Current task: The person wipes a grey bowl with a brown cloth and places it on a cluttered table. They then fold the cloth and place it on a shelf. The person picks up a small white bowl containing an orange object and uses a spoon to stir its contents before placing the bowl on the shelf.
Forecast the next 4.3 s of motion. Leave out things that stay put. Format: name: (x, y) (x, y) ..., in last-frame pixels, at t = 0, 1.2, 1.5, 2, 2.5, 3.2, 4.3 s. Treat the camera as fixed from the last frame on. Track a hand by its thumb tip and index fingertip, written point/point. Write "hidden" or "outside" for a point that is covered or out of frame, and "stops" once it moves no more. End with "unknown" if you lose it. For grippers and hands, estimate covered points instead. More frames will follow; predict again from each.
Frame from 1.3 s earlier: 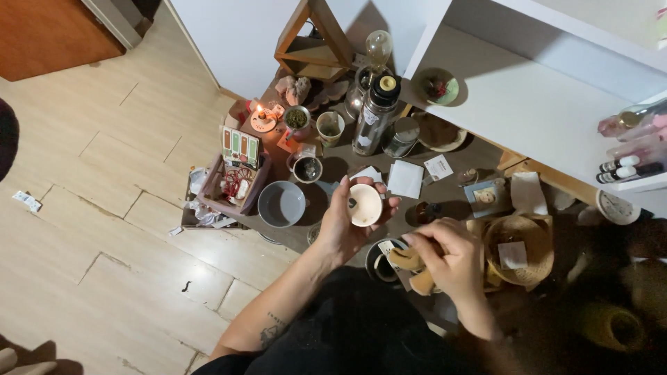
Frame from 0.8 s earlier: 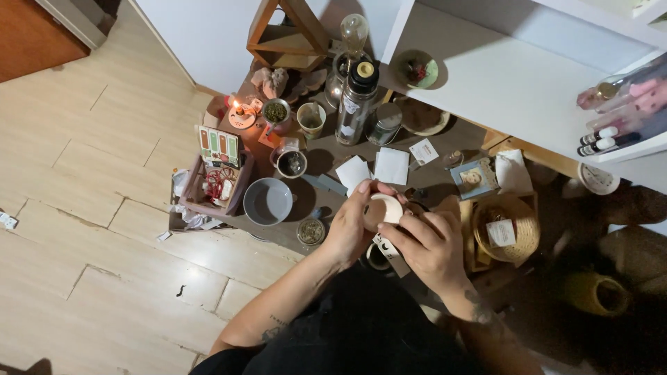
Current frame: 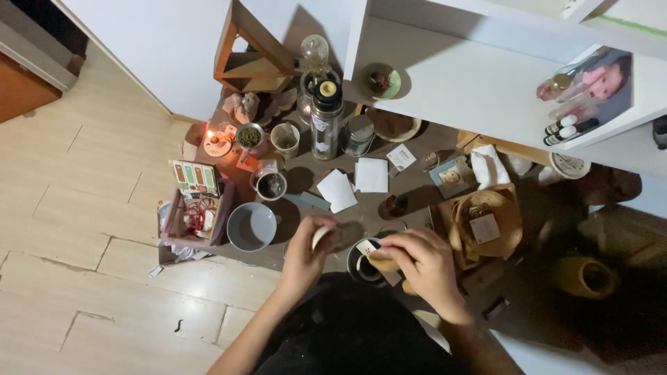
small white bowl: (322, 237) (433, 95) (436, 91) stops
brown cloth: (391, 265) (446, 146) (450, 147) (417, 255) (341, 209) (352, 203) (355, 204)
small clear glass bottle: (430, 161) (430, 161) (430, 161) (430, 161) (430, 161) (430, 161) (447, 198)
left hand: (335, 237)/(334, 224) (332, 262)/(339, 254) (343, 264)/(342, 256) (383, 276)/(381, 240) (333, 213)/(337, 195) (361, 230)/(342, 239) (440, 243)/(420, 194)
right hand: (381, 250)/(385, 246) (444, 99)/(439, 113) (442, 98)/(447, 116) (421, 229)/(416, 227) (470, 316)/(473, 307) (467, 226)/(460, 213) (465, 201)/(464, 183)

